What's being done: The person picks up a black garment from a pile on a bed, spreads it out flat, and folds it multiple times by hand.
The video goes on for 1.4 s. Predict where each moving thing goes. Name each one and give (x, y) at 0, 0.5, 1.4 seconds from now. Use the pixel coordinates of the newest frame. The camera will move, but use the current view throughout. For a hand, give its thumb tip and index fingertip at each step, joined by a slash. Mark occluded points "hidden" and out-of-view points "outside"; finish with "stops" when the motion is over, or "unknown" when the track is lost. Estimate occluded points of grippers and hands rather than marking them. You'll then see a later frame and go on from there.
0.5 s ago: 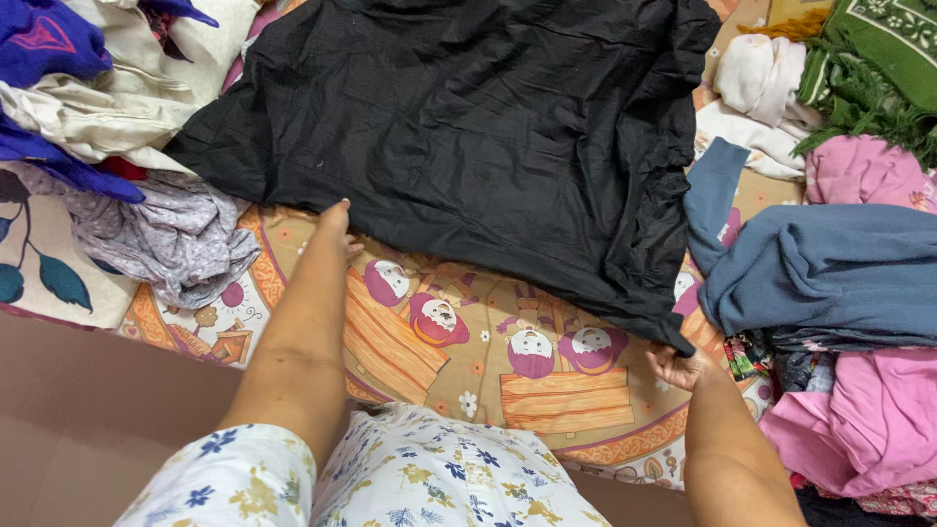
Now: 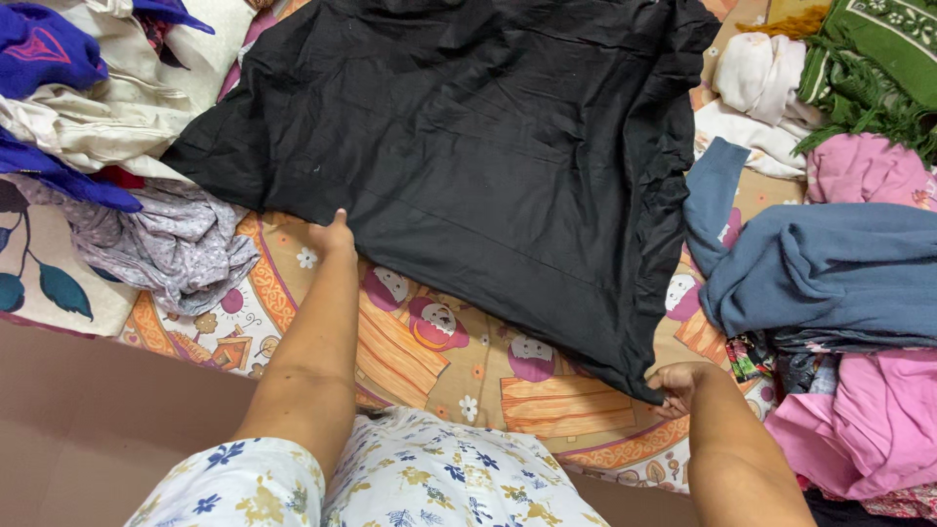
left hand: (345, 212)/(323, 221) (332, 222)/(305, 231) (466, 286)/(472, 269)
right hand: (636, 394)/(644, 394) (660, 322)/(683, 327) (645, 289)/(669, 273)

